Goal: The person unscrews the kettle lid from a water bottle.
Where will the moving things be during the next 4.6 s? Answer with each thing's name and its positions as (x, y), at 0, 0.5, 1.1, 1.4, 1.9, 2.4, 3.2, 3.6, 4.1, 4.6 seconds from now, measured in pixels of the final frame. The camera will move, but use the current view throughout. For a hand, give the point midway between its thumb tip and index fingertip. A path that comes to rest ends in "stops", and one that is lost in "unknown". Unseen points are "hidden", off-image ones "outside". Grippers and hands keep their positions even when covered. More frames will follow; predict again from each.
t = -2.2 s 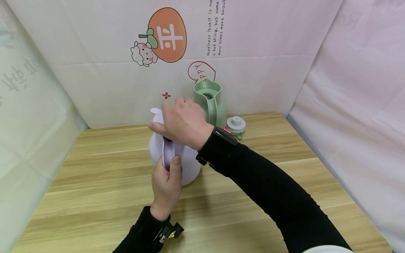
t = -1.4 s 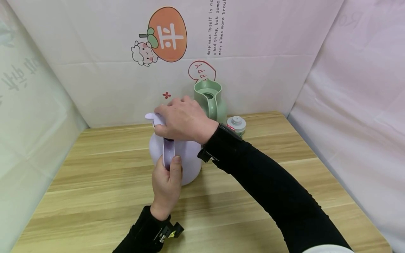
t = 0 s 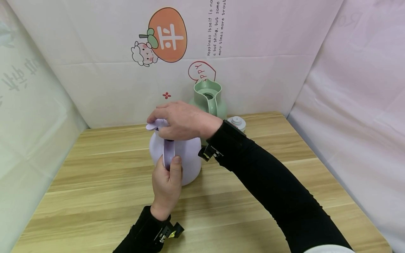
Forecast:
right hand: (160, 126) (163, 122) (163, 119) (157, 119) (160, 120) (160, 121) (158, 119) (167, 125) (169, 124) (163, 121)

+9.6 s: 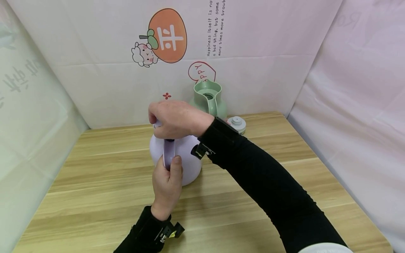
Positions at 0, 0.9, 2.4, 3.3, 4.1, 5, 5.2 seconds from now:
right hand: (162, 126) (168, 122) (171, 122) (169, 125) (164, 126) (165, 129) (166, 129)

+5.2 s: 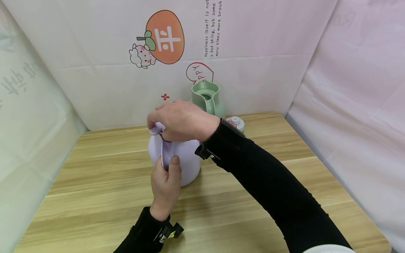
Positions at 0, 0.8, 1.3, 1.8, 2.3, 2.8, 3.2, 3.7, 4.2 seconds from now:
purple and white kettle lid: (166, 124) (166, 122) (166, 122) (166, 122) (166, 123) (166, 123) (166, 118) (169, 105) (176, 102)
right hand: (164, 130) (162, 122) (162, 120) (169, 125) (166, 126) (165, 124) (166, 117) (166, 98) (178, 90)

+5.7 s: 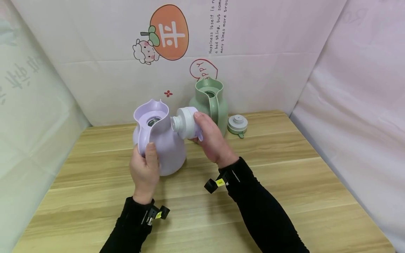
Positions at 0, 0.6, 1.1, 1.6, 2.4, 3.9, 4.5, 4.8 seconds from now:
purple thermos kettle: (159, 139) (151, 137) (146, 137) (142, 135) (138, 132) (133, 125) (131, 121) (131, 120)
purple and white kettle lid: (187, 123) (185, 132) (183, 137) (182, 140) (181, 142) (177, 143) stops
left hand: (155, 145) (146, 144) (141, 143) (137, 142) (133, 136) (128, 125) (127, 121) (127, 119)
right hand: (195, 114) (192, 122) (192, 128) (192, 132) (192, 135) (187, 136) stops

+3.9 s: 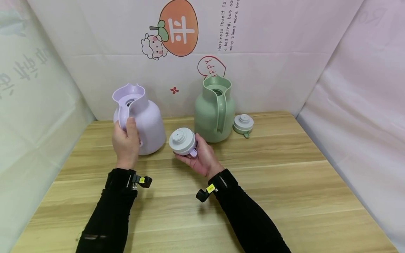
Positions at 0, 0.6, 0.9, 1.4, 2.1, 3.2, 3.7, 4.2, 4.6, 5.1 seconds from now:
purple thermos kettle: (139, 121) (138, 117) (138, 116) (137, 114) stops
purple and white kettle lid: (183, 141) (183, 142) (182, 142) (181, 142) (179, 141) (177, 137) (177, 135) (177, 133) (177, 131) (176, 129)
left hand: (135, 121) (134, 116) (133, 115) stops
right hand: (193, 134) (193, 134) (192, 133) (189, 136) (184, 143) (182, 142) stops

